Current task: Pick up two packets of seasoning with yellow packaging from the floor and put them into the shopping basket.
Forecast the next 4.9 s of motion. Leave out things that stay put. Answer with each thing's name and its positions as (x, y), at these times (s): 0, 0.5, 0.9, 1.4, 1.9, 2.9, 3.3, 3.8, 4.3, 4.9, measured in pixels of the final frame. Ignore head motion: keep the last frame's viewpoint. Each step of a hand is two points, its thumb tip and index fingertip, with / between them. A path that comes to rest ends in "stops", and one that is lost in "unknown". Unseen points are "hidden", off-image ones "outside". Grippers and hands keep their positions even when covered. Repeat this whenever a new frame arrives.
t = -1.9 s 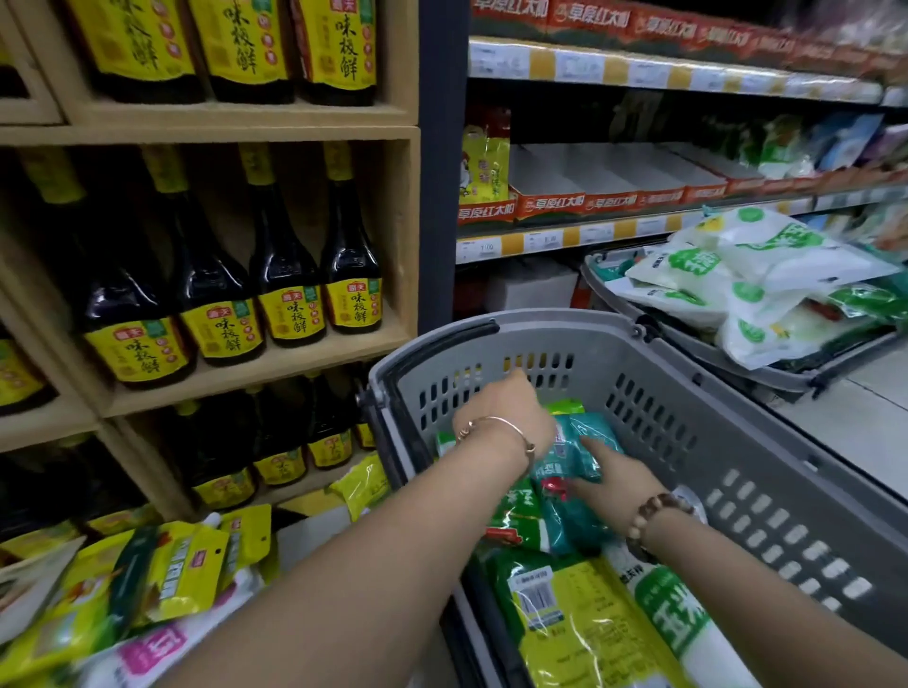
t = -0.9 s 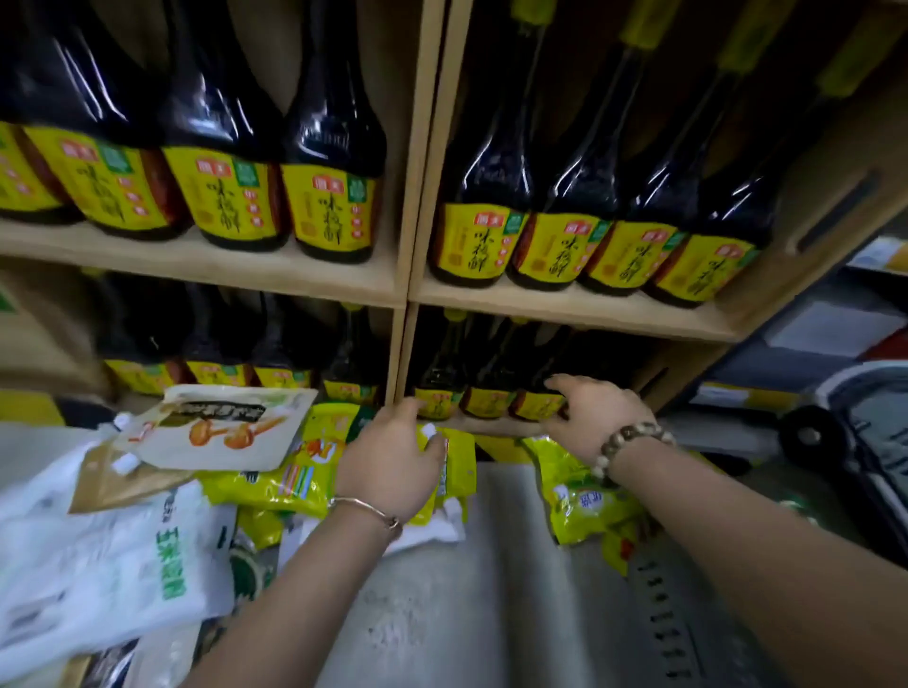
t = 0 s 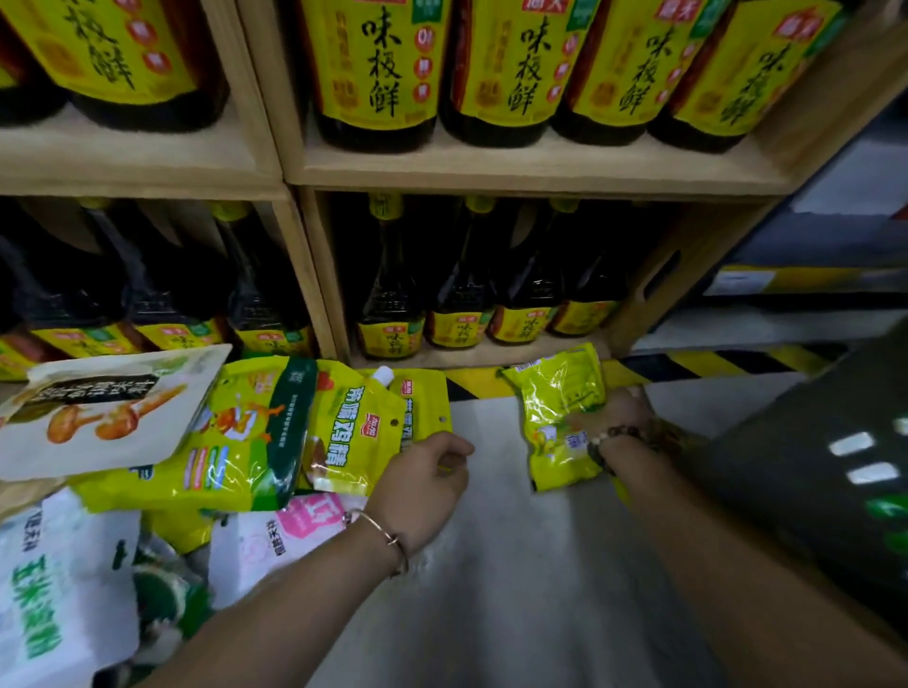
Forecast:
yellow seasoning packet with blue lettering: (562, 416) (525, 438) (483, 473) (475, 475) (435, 439) hidden hidden outside outside (897, 549)
yellow spouted chicken seasoning pouch: (667, 447) (667, 447) (629, 428) (612, 450) (553, 427) hidden hidden outside outside outside
left hand: (460, 467)/(477, 453) (492, 429)/(499, 434) (462, 447)/(466, 421) (453, 448)/(460, 422) (407, 411)/(413, 387) unknown
right hand: (560, 415)/(603, 400) (538, 429)/(531, 400) (590, 414)/(601, 389) (560, 414)/(586, 407) (555, 315)/(584, 319) unknown

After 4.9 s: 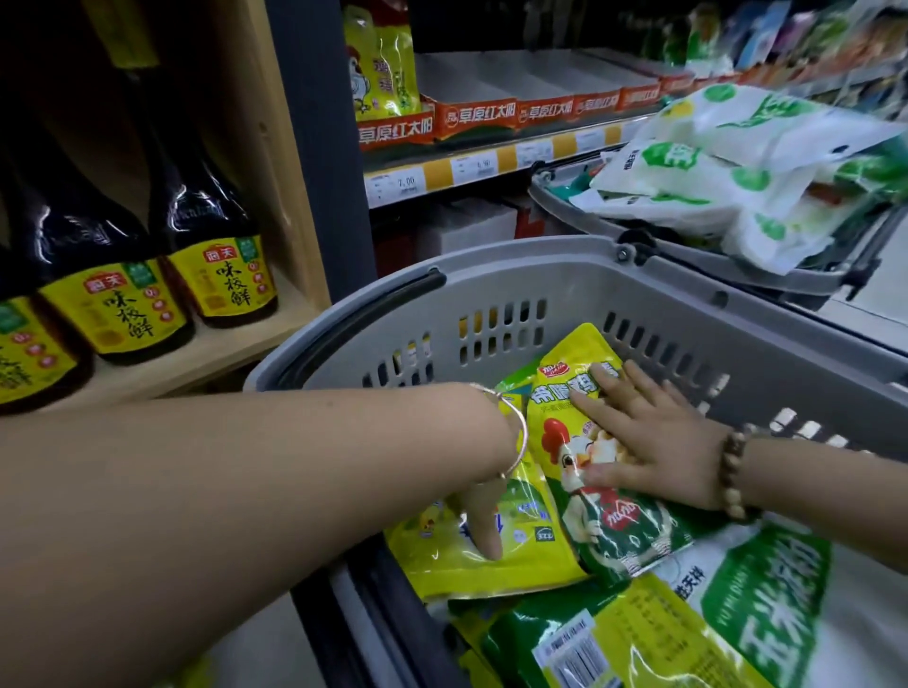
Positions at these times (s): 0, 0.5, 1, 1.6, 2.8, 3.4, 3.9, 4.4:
yellow seasoning packet with blue lettering: (490, 532) (482, 529) (473, 520) stops
yellow spouted chicken seasoning pouch: (603, 454) (592, 450) (621, 444) stops
yellow spouted chicken seasoning pouch: (156, 626) (156, 626) (156, 626) (156, 626) (156, 626) (156, 626) (195, 621) (266, 597)
left hand: (500, 538)/(499, 426) (510, 529)/(482, 425) (383, 298)/(378, 253) outside outside outside outside outside
right hand: (596, 475)/(562, 382) (553, 469)/(554, 381) (389, 330)/(398, 246) outside outside (162, 670)/outside (194, 614)/(188, 608) (197, 568)/(251, 550)

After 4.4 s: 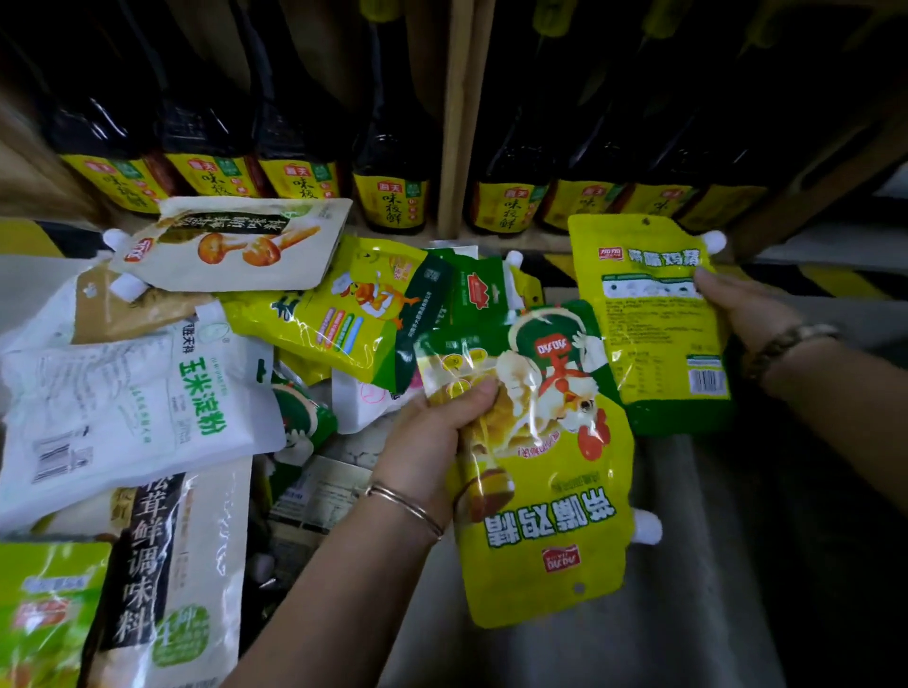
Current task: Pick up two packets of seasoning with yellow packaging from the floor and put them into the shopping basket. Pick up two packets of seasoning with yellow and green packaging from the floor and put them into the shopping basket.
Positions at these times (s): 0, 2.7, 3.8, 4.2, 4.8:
yellow spouted chicken seasoning pouch: (536, 461) hidden outside outside hidden
yellow spouted chicken seasoning pouch: (653, 323) outside outside hidden hidden
left hand: (503, 391)/(501, 377) outside outside outside unknown
right hand: (679, 252)/(672, 272) outside outside outside unknown

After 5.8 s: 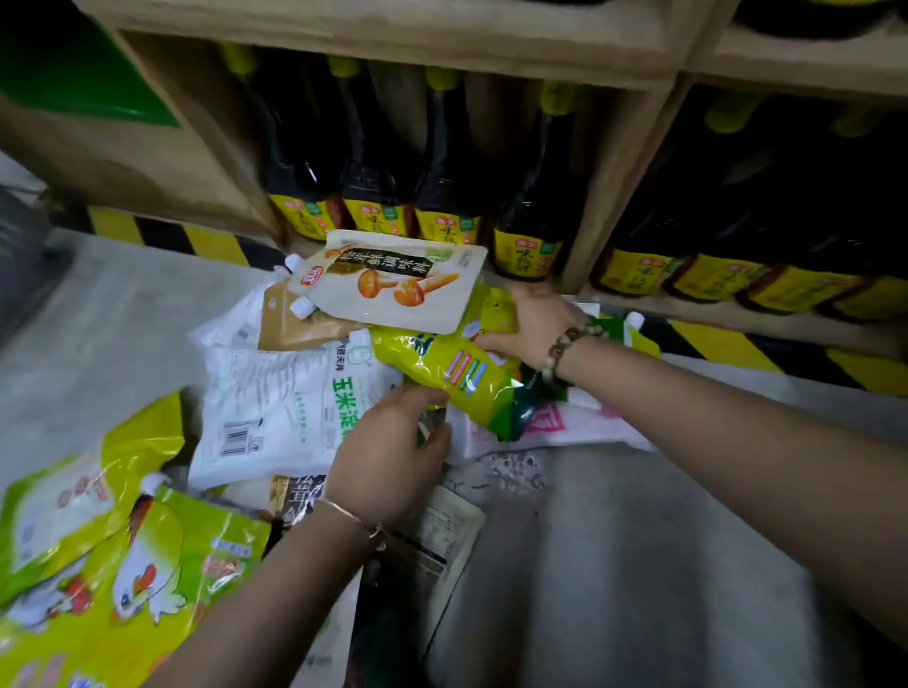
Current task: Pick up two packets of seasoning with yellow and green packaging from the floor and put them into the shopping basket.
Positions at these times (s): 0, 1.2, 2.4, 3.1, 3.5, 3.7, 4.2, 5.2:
yellow-green pouch with chef chicken: (461, 366) (483, 466) (498, 472) (516, 494) (533, 467) (559, 441) (722, 318) hidden
green and white cornstarch packet: (596, 333) (531, 345) (595, 429) (614, 440) (687, 429) (772, 423) outside hidden
left hand: (446, 424)/(452, 396) (475, 456)/(459, 443) (488, 456)/(479, 445) (506, 456)/(499, 454) (503, 419)/(489, 422) (528, 396)/(510, 397) (668, 215)/(659, 234) unknown
right hand: (469, 341)/(498, 285) (524, 345)/(530, 294) (601, 414)/(600, 400) (610, 431)/(614, 426) (716, 386)/(708, 394) (793, 362)/(795, 386) outside unknown

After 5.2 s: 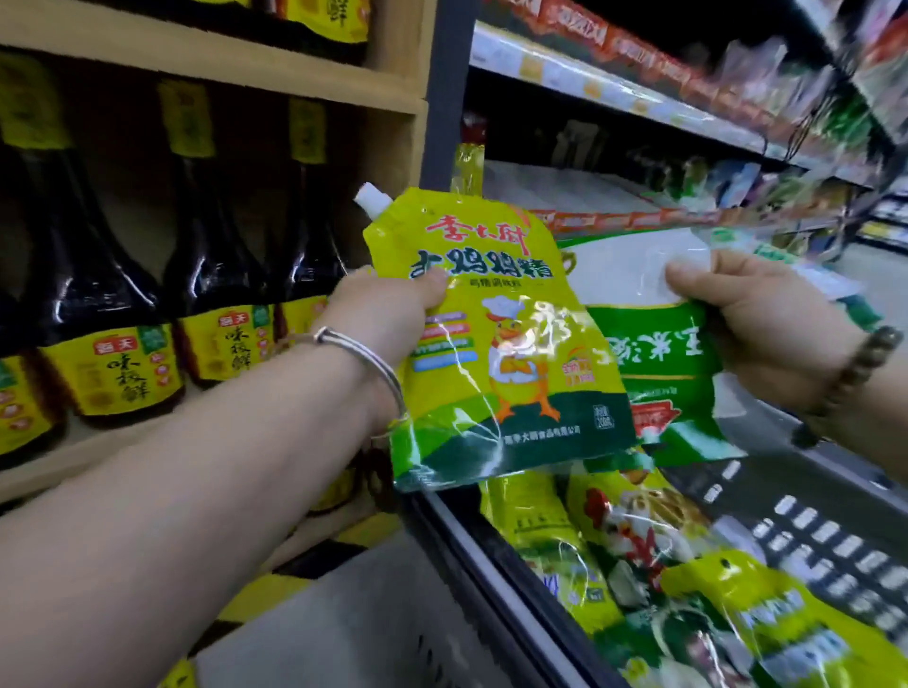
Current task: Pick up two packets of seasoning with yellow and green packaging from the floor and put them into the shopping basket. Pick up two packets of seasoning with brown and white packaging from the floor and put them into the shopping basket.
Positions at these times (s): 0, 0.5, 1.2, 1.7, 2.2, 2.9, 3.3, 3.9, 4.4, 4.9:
yellow-green pouch with chef chicken: (497, 340) (568, 470) (594, 553) (581, 580) (588, 580) (558, 502) stops
green and white cornstarch packet: (650, 348) (656, 463) (674, 538) (631, 500) (626, 495) (631, 480) stops
left hand: (443, 259)/(432, 275) (532, 435)/(521, 422) (621, 480)/(605, 415) (583, 551)/(536, 457) (569, 555)/(529, 453) (296, 406)/(299, 333) outside outside outside outside
right hand: (655, 269)/(657, 279) (655, 399)/(665, 422) (598, 443)/(585, 427) (611, 485)/(582, 422) (615, 487)/(591, 423) (362, 382)/(360, 295) outside outside outside outside

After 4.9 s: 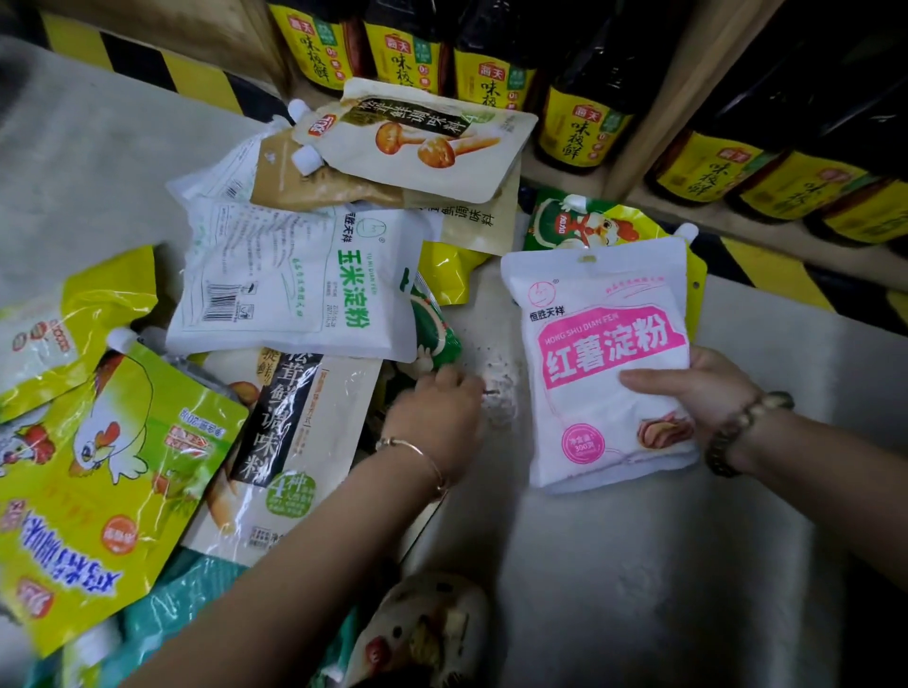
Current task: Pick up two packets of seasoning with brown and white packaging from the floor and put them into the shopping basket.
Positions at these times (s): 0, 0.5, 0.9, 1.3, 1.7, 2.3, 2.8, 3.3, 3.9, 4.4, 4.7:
white and pink starch packet: (607, 362) (636, 373) (693, 367) (714, 374) (760, 366) outside hidden hidden hidden hidden hidden
beige and brown seasoning pouch: (418, 518) (429, 479) (593, 398) (587, 413) (570, 368) (806, 431) hidden hidden hidden outside hidden
left hand: (474, 413)/(482, 383) (456, 419)/(461, 401) (566, 325)/(522, 332) (535, 335)/(521, 337) (510, 404)/(510, 383) (680, 522)/(731, 528) unknown
right hand: (614, 379)/(611, 355) (637, 381)/(639, 363) (697, 382)/(697, 358) (718, 384)/(722, 366) (756, 368)/(756, 351) outside unknown

